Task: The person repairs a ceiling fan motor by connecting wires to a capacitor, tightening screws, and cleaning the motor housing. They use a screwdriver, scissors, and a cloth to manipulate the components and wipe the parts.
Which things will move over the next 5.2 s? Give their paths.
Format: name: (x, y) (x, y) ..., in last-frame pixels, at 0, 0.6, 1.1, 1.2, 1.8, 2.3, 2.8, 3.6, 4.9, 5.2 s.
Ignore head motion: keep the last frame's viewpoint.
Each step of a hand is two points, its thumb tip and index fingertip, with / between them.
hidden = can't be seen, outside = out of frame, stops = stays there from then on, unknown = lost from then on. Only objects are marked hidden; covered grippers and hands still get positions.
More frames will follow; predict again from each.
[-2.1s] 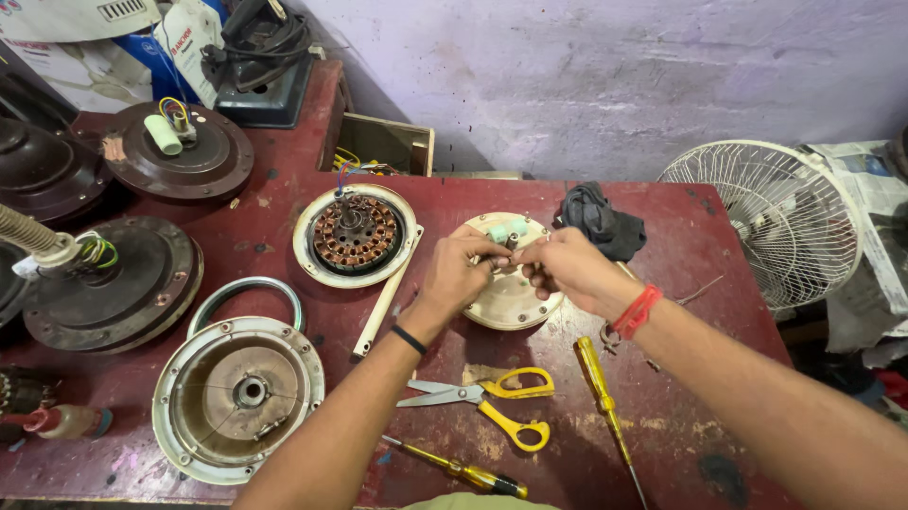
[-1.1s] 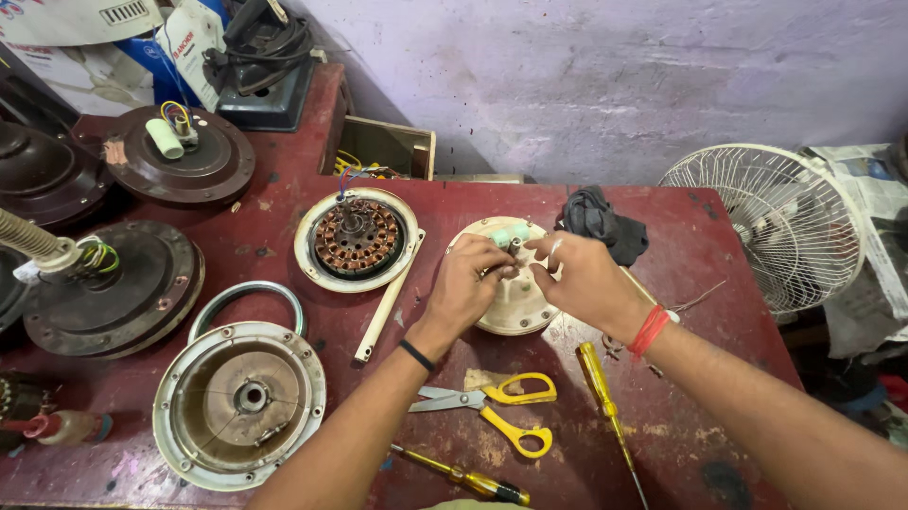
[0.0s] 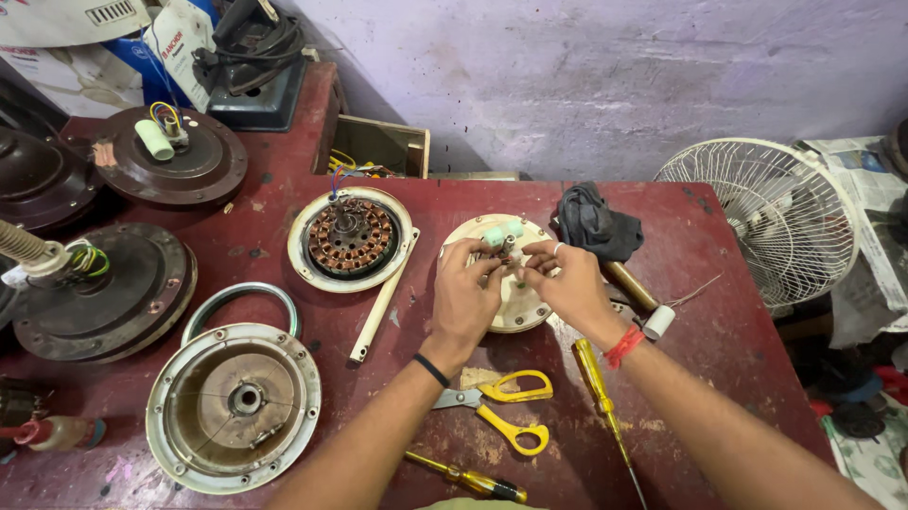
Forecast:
left hand: (501, 270)/(499, 261) (504, 271)/(502, 265) (506, 267)/(504, 263) (506, 267)/(505, 263) (505, 267)/(502, 261) (504, 267)/(504, 261) (501, 271)/(500, 260) (507, 315)/(450, 213) (477, 188)/(493, 199) (507, 197)/(524, 220)
right hand: (525, 269)/(524, 251) (521, 269)/(519, 254) (526, 268)/(521, 252) (524, 268)/(521, 253) (523, 267)/(521, 254) (523, 267)/(521, 252) (536, 266)/(539, 248) (536, 251)/(553, 264) (557, 237)/(538, 229) (554, 237)/(535, 227)

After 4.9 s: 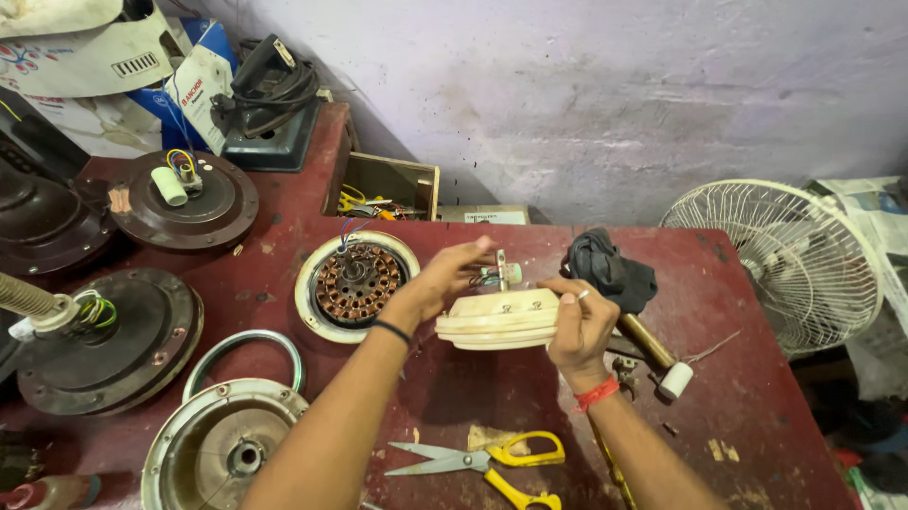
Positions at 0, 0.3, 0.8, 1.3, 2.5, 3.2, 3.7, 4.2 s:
left hand: (486, 241)/(502, 249) (516, 250)/(533, 271) (518, 245)/(533, 271) (512, 247)/(527, 276) (517, 245)/(530, 272) stops
right hand: (568, 297)/(548, 285) (564, 297)/(545, 285) (499, 440)/(492, 432) (527, 482)/(516, 466) (559, 203)/(571, 196) (546, 196)/(563, 182) (536, 199)/(559, 177) (536, 200)/(562, 194)

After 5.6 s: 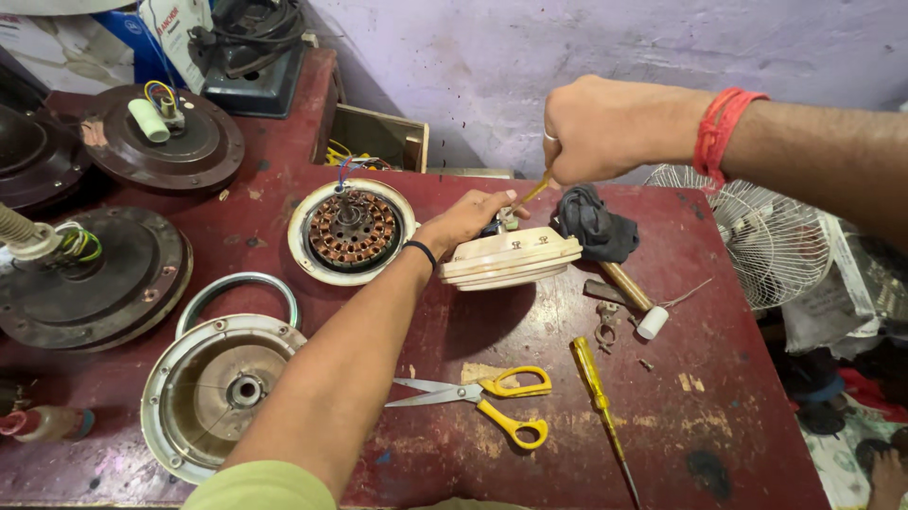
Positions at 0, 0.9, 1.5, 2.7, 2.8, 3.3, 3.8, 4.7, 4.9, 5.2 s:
yellow screwdriver with black grip: (545, 183) (542, 183) (554, 184) (543, 190) (544, 190) (537, 194) (548, 193) (603, 201) (603, 216) (550, 224)
left hand: (514, 195)/(525, 219) (517, 194)/(527, 220) (516, 194)/(524, 220) (516, 193)/(525, 218) (515, 193)/(524, 218) (512, 192)/(522, 218) (514, 195)/(523, 221) (530, 245)/(530, 213) (498, 264)/(498, 245) (494, 269)/(495, 255)
right hand: (566, 176)/(558, 172) (570, 168)/(587, 156) (593, 169)/(620, 164) (565, 180)/(589, 155) (568, 177)/(597, 164) (559, 181)/(580, 156) (573, 187)/(588, 163) (613, 226)/(608, 204) (581, 234)/(585, 231) (533, 245)/(532, 236)

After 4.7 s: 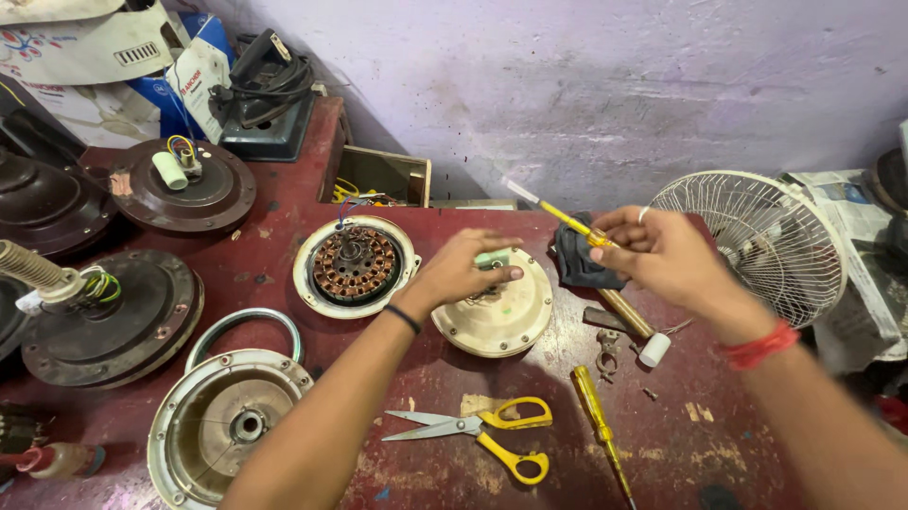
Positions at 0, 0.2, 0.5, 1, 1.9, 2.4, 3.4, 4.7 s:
yellow screwdriver with black grip: (586, 232) (590, 245) (541, 254) (519, 247) (518, 245) (519, 247) (555, 263) (573, 293)
left hand: (519, 276)/(519, 245) (489, 295)/(488, 276) (485, 300)/(486, 287) (485, 291)/(482, 285) (487, 291)/(485, 286) (490, 291)/(488, 288) (490, 304)/(448, 250) (487, 295)/(481, 306)
right hand: (597, 256)/(591, 235) (570, 263)/(574, 261) (525, 276)/(525, 267) (504, 271)/(503, 259) (504, 271)/(503, 260) (505, 270)/(503, 260) (544, 279)/(550, 278) (558, 291)/(564, 298)

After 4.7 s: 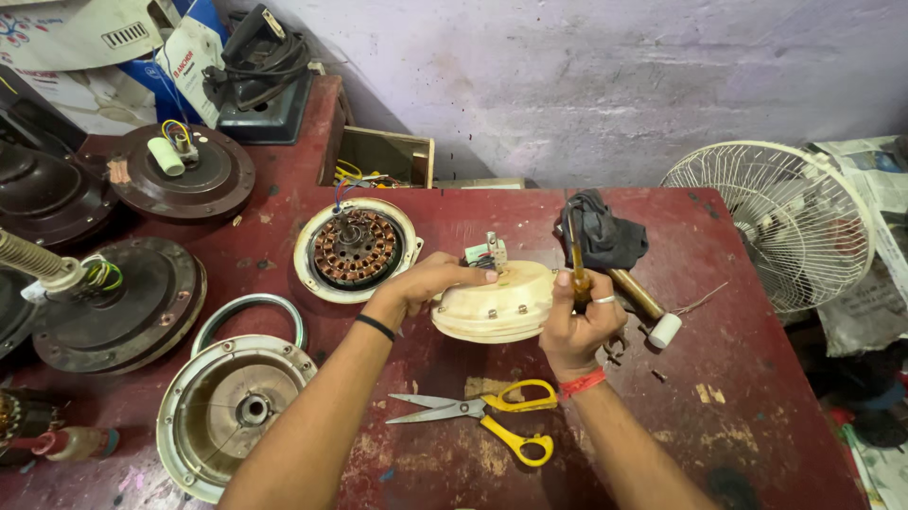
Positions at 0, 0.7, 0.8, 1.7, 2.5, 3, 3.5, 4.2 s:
cream ceiling fan motor with green capacitor: (499, 299) (501, 271) (501, 270) (510, 266) stops
yellow screwdriver with black grip: (579, 272) (583, 223) (580, 221) (560, 166) (544, 187) (545, 186) (543, 185) (521, 172)
left hand: (491, 277)/(485, 288) (508, 313)/(472, 248) (509, 314)/(475, 247) (507, 304)/(484, 244) stops
right hand: (563, 271)/(570, 278) (565, 226)/(566, 243) (565, 223)/(567, 239) (569, 158)/(576, 126) (556, 176)/(553, 153) (559, 174)/(556, 150) (557, 172)/(552, 150) (528, 159)/(502, 111)

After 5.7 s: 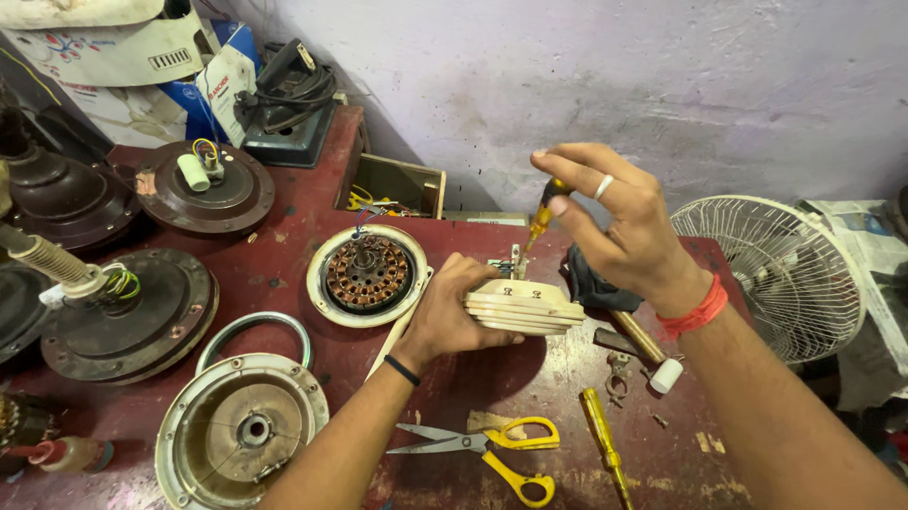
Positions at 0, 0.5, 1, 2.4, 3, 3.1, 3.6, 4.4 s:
right hand: (551, 203)/(544, 168) (539, 204)/(540, 164) (549, 201)/(558, 164) (543, 198)/(528, 152) (537, 207)/(539, 166) (532, 208)/(534, 166) (561, 202)/(541, 180) (559, 230)/(563, 222)

